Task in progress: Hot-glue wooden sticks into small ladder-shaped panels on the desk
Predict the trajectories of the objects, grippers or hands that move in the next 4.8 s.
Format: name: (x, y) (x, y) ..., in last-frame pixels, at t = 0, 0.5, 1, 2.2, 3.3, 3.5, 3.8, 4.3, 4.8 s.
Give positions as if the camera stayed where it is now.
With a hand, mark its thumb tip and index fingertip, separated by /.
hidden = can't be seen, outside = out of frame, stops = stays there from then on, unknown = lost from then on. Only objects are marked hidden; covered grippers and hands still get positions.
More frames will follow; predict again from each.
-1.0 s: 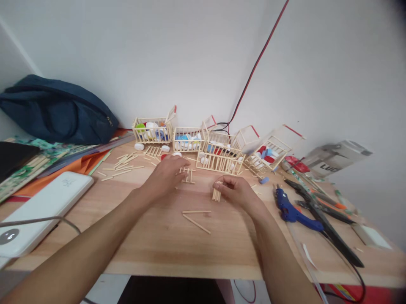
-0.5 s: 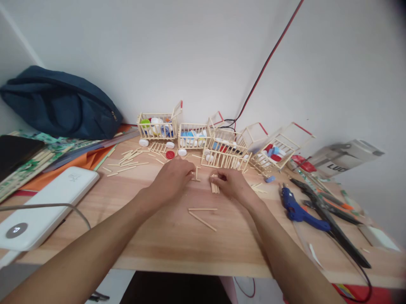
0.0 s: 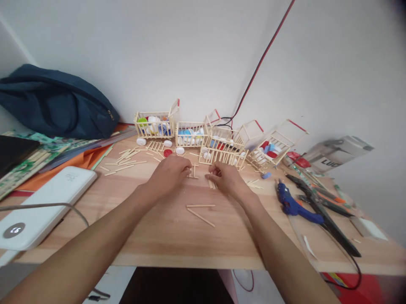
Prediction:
thin wooden stick: (200, 206) (200, 206) (200, 206) (197, 213) (217, 199) (222, 208) stops
thin wooden stick: (201, 217) (201, 217) (201, 217) (195, 219) (214, 213) (211, 213) (207, 213) (208, 212) (200, 212)
short wooden stick: hidden (216, 168) (205, 171) (192, 163) hidden hidden hidden hidden hidden
left hand: (188, 171)/(189, 173) (192, 168)/(193, 169) (207, 180)/(205, 177) (198, 167)/(196, 167) (208, 203)/(210, 208) unknown
right hand: (209, 176)/(212, 175) (218, 171)/(216, 171) (207, 166)/(210, 171) (209, 216)/(207, 219) (220, 206)/(228, 220) (224, 209)/(231, 220) (227, 210)/(231, 216) (225, 214)/(224, 210) (258, 188)/(249, 180)

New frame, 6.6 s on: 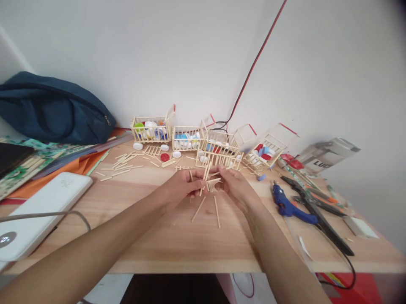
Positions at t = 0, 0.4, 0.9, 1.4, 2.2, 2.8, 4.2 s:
thin wooden stick: (199, 209) (199, 209) (199, 209) (199, 209) (199, 209) (199, 209) (204, 217)
bunch of long wooden sticks: (208, 176) (206, 178) (213, 182) (245, 169) (235, 179) hidden (245, 182)
short wooden stick: (191, 176) (190, 173) (197, 180) (189, 172) (198, 182) (200, 182) hidden
left hand: (211, 182)/(207, 183) (210, 176)/(206, 179) (214, 184)/(214, 194) (201, 180)/(203, 177) (209, 192)/(207, 187) (216, 191)/(215, 201) (209, 208)/(208, 215)
right hand: (219, 165)/(211, 176) (209, 175)/(210, 188) (208, 175)/(203, 184) (245, 172)/(250, 180) (236, 188)/(236, 188) (226, 184)/(222, 178) (222, 203)/(215, 199)

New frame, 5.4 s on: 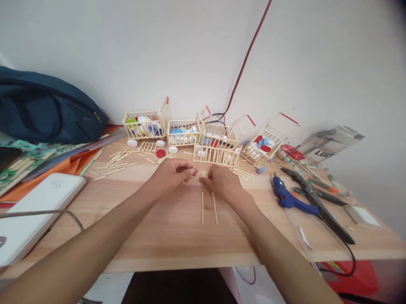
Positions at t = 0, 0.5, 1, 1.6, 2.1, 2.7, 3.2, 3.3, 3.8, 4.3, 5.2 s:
blue hot glue gun: (289, 198) (289, 198) (289, 198) (289, 198) (289, 198) (289, 198) (289, 198) (289, 198) (289, 198) (289, 198) (317, 187)
bunch of short wooden sticks: (205, 177) (212, 182) (219, 186) (212, 217) (198, 220) stops
thin wooden stick: (215, 208) (215, 208) (215, 206) (213, 199) (213, 199) (213, 192) (214, 196) stops
thin wooden stick: (202, 208) (202, 208) (207, 212) (207, 203) (205, 194) (205, 202) (204, 199) (204, 200) (201, 201) (203, 196) (203, 196)
left hand: (196, 172)/(196, 174) (200, 179)/(203, 182) (211, 204)/(209, 213) (211, 195)/(213, 201) (199, 177)/(202, 181) (206, 198)/(204, 200) (205, 187)/(207, 189) (205, 195)/(207, 196) (203, 196)/(205, 198) (201, 181)/(203, 181) (204, 182)/(205, 183)
right hand: (204, 178)/(210, 177) (218, 179)/(217, 181) (224, 190)/(225, 193) (215, 218)/(217, 223) (205, 212)/(200, 209) (218, 198)/(222, 206) (222, 200)/(225, 207) (221, 198)/(214, 195) (219, 200)/(210, 195) (305, 207)/(297, 195) (312, 195)/(294, 194)

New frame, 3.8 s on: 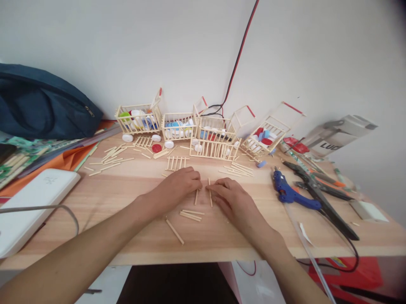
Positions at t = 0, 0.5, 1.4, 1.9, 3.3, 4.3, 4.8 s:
blue hot glue gun: (289, 193) (289, 193) (315, 181) (244, 164) (236, 178) (242, 180) (241, 181)
thin wooden stick: (197, 196) (198, 191) (198, 191) (198, 191) (201, 182) (197, 179) (197, 179)
left hand: (198, 191)/(200, 193) (196, 175)/(199, 176) (199, 177)/(201, 178) (193, 170)/(195, 177) (188, 203)/(198, 201) (201, 207)/(213, 197) (202, 203)/(212, 195)
right hand: (215, 195)/(206, 190) (306, 202)/(298, 190) (312, 190)/(294, 189) (238, 174)/(230, 175) (232, 182)/(233, 197) (238, 185)/(241, 200) (236, 187)/(243, 205)

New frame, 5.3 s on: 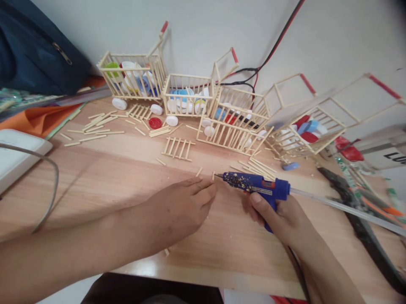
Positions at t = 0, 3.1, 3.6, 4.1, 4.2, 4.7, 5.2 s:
blue hot glue gun: (259, 187) (258, 187) (258, 187) (259, 188) (257, 188) (257, 188) (285, 182)
thin wooden stick: (213, 182) (213, 180) (214, 179) (212, 182) (212, 182) (212, 182) (212, 191)
left hand: (198, 207)/(215, 198) (200, 206)/(219, 200) (195, 208)/(213, 199) (192, 210)/(213, 198) (193, 210)/(214, 199) (198, 207)/(216, 198) (207, 181)/(206, 179)
right hand: (249, 194)/(256, 217) (249, 195)/(250, 210) unknown

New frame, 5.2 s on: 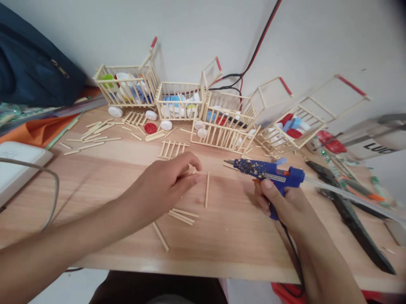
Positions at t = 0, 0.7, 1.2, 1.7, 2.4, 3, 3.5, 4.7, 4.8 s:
blue hot glue gun: (270, 175) (273, 175) (273, 173) (283, 187) (295, 202) (302, 212) stops
short wooden stick: (193, 172) (196, 167) (203, 173) (203, 171) (200, 172) (199, 171) (202, 174) stops
left hand: (200, 178)/(199, 178) (200, 170)/(202, 171) (201, 173)/(202, 175) (199, 171)/(202, 173) (200, 173)/(202, 176) (198, 170)/(200, 174) (201, 175)/(201, 178) stops
right hand: (260, 179)/(265, 203) (267, 178)/(268, 199) (267, 174)/(266, 193) unknown

